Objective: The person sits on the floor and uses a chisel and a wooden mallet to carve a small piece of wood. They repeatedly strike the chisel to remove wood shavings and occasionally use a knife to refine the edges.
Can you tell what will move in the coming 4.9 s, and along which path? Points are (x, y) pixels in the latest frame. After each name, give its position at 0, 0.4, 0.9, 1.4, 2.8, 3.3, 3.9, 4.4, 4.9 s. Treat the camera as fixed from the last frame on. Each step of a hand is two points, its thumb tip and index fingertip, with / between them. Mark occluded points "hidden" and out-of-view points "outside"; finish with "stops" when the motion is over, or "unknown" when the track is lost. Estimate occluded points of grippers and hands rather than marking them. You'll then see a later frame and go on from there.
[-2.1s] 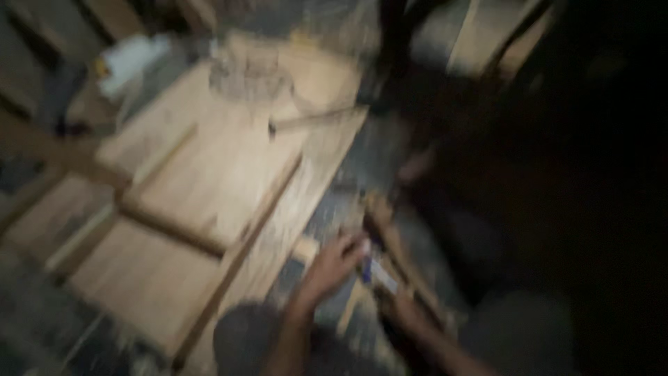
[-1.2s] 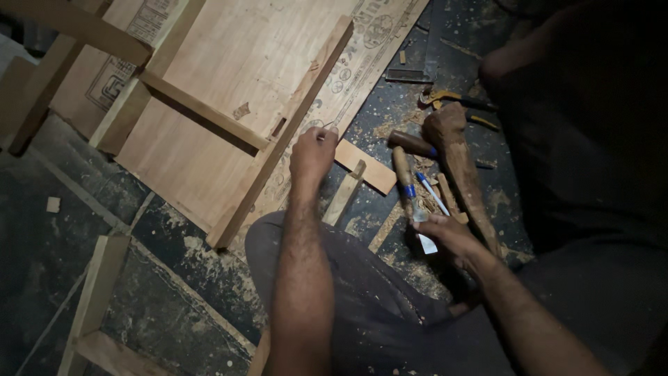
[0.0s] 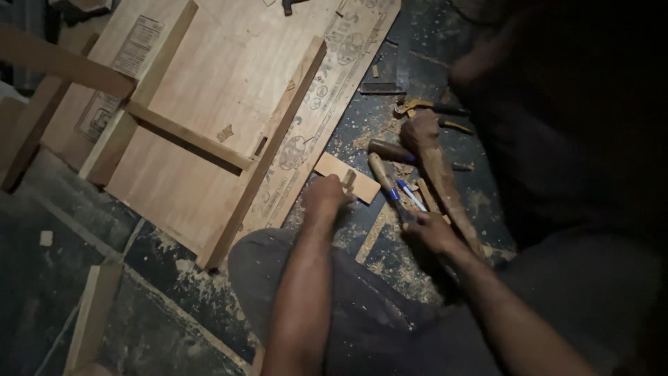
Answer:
wood-handled chisel with blue collar: (391, 193) (357, 183) (321, 145) (329, 150) (341, 146) (343, 146) (320, 157) (329, 157) (323, 175)
wooden mallet: (438, 175) (438, 175) (431, 179) (464, 135) (467, 106) (445, 109) (450, 162) (464, 167) (462, 137)
left hand: (354, 189)/(336, 184) (345, 128)/(345, 142) (338, 113)/(329, 127) (354, 129)/(347, 143) (359, 136)/(354, 142) (361, 142)/(357, 146) (335, 138)/(330, 152) (350, 146)/(342, 159) (342, 161)/(335, 171)
right hand: (404, 227)/(402, 227) (387, 220)/(388, 204) (434, 207)/(456, 194) (450, 199)/(472, 166) (432, 130)/(447, 70) (412, 131)/(435, 78) (450, 213)/(470, 152) (460, 220)/(483, 158) (436, 185)/(449, 141)

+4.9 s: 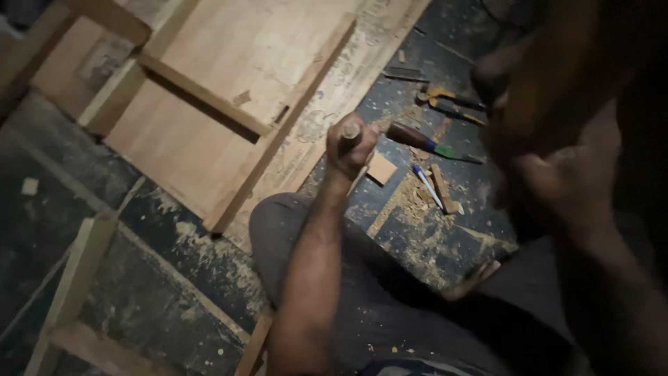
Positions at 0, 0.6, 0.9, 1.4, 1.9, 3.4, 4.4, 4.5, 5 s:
wood-handled chisel with blue collar: (350, 139) (327, 127) (316, 121) (334, 115) (351, 128) (337, 125) (340, 134) stops
wooden mallet: (548, 84) (383, 135) (442, 170) (443, 233) (555, 75) (440, 111) (385, 94) (421, 87) (384, 148)
left hand: (371, 127)/(362, 137) (368, 129)/(360, 133) (320, 104)/(322, 118) (345, 97)/(338, 108) (375, 117)/(364, 126) (347, 96)/(341, 112) (359, 121)/(353, 137) (365, 126)/(356, 134) (363, 133)/(355, 143)
right hand: (488, 146)/(510, 102) (423, 156)/(413, 103) (433, 222)/(438, 182) (425, 269)/(435, 238) (473, 183)/(501, 138) (449, 176)/(474, 95) (415, 144)/(415, 70) (415, 145)/(414, 79) (407, 151)/(385, 108)

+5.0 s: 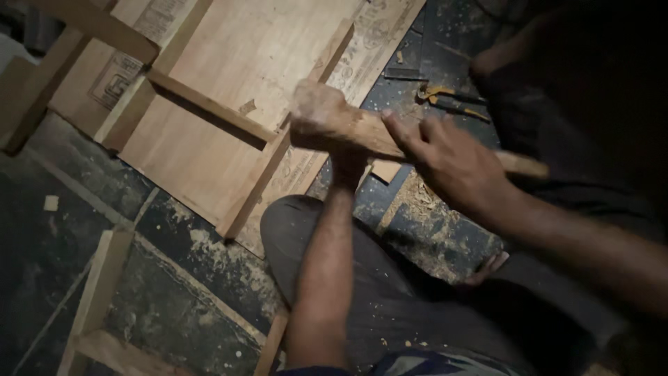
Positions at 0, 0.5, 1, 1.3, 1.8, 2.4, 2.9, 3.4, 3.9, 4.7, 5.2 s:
wood-handled chisel with blue collar: (347, 138) (345, 138) (344, 138) (345, 138) (344, 139) (328, 144) (404, 169) (463, 149) (469, 143) (494, 162) (494, 162)
wooden mallet: hidden (419, 117) (513, 67) hidden hidden (439, 133) (493, 219) stops
long wooden batten with carved end: (363, 178) (363, 178) (363, 178) (363, 178) (363, 178) (363, 178) (363, 178) (344, 160) (341, 161) (359, 166) (361, 162)
left hand: (368, 133)/(361, 143) (361, 127)/(356, 136) (356, 115)/(350, 126) (361, 126)/(356, 131) (364, 128)/(355, 130) (328, 116)/(327, 126) (410, 134)/(407, 145) (353, 148)/(352, 146) (353, 146)/(343, 147) (356, 174)/(338, 157) (365, 179)/(346, 167)
right hand: (412, 146)/(386, 104) (433, 163)/(403, 110) (447, 169)/(463, 73) (432, 143)/(451, 63) (416, 132)/(413, 81) (426, 196)/(424, 147) (407, 227)/(411, 191) (461, 166)/(460, 169) (463, 162)/(468, 154) (381, 175)/(389, 156) (384, 177)/(390, 156)

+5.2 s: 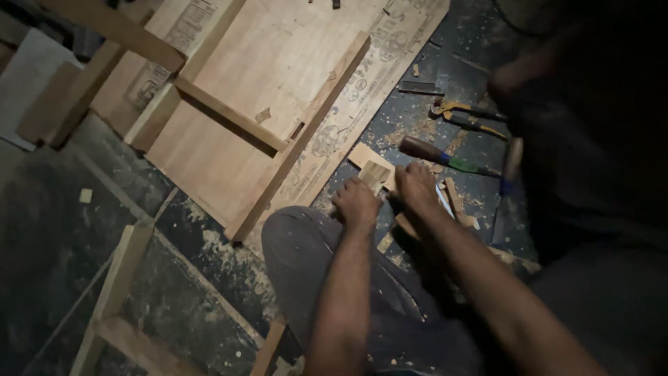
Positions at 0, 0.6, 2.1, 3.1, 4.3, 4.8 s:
wood-handled chisel with blue collar: (506, 186) (509, 183) (364, 142) (363, 155) stops
wooden mallet: (428, 251) (428, 251) (452, 255) (476, 161) (443, 122) (473, 115)
long wooden batten with carved end: (368, 182) (377, 197) stops
left hand: (373, 196)/(355, 182) (379, 135)/(370, 129) (355, 116)/(350, 117) (364, 130)/(360, 138) (374, 140)/(368, 142) (371, 139)/(364, 144)
right hand: (393, 195)/(400, 174) (498, 198)/(518, 181) (450, 301)/(461, 262) (461, 236)/(489, 175) (436, 200)/(459, 126) (445, 193)/(488, 107)

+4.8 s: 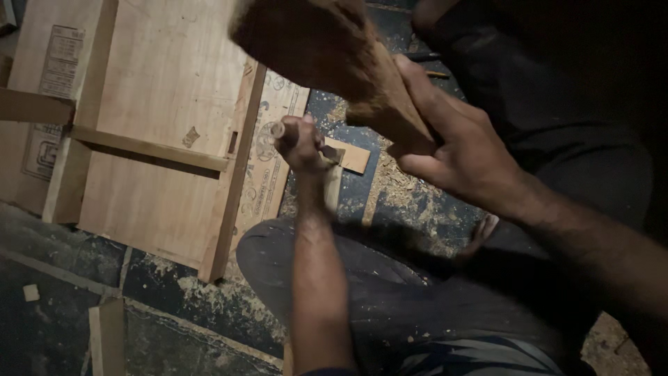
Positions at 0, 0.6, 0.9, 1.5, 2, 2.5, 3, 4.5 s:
wood-handled chisel with blue collar: (303, 141) (309, 159) (310, 154) (313, 144) (315, 134) (331, 141) (333, 144) (303, 140)
wooden mallet: (365, 84) (305, 124) (320, 133) (336, 129) (420, 202) (425, 206) (431, 210) (423, 200)
left hand: (308, 121)/(303, 129) (318, 135)/(310, 123) (322, 131)/(312, 121) (327, 125)/(317, 117) (331, 119)/(329, 126) (319, 118)/(318, 119) (326, 116)/(338, 131) (294, 115)/(298, 131)
right hand: (395, 159)/(402, 53) (365, 140)/(331, 104) (369, 136)/(325, 116) (387, 148)/(353, 114) (423, 234)/(427, 191) (353, 167)/(352, 135) (348, 153)/(344, 148) (428, 236)/(434, 192)

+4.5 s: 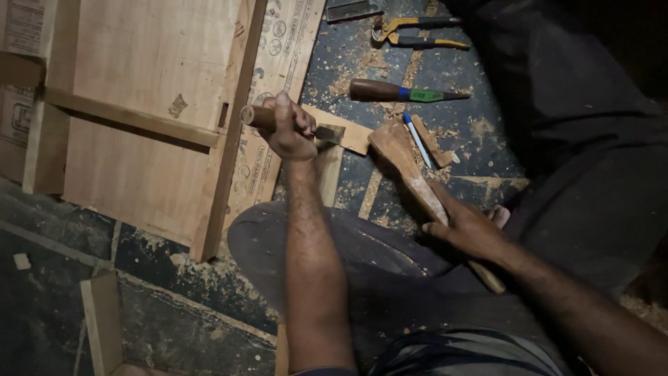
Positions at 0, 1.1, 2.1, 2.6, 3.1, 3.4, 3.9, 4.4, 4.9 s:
wood-handled chisel with blue collar: (292, 125) (306, 124) (304, 125) (301, 124) (288, 126) (290, 124) (308, 120) (306, 117) (304, 114)
wooden mallet: (423, 193) (323, 114) (288, 107) (280, 120) (366, 93) (405, 77) (315, 88) (322, 131) (376, 72)
left hand: (281, 97)/(286, 114) (323, 99)/(318, 99) (326, 109)/(318, 111) (322, 106)/(308, 96) (303, 103)/(298, 109) (302, 99)/(297, 113) (328, 105)/(319, 100) (326, 102)/(312, 95) (321, 95)/(315, 106)
right hand: (425, 228)/(434, 180) (396, 151)/(365, 85) (393, 129)/(354, 95) (394, 146)/(362, 119) (429, 171)/(418, 96) (442, 161)/(456, 68) (418, 143)/(394, 97) (408, 134)/(362, 113) (445, 141)/(441, 74)

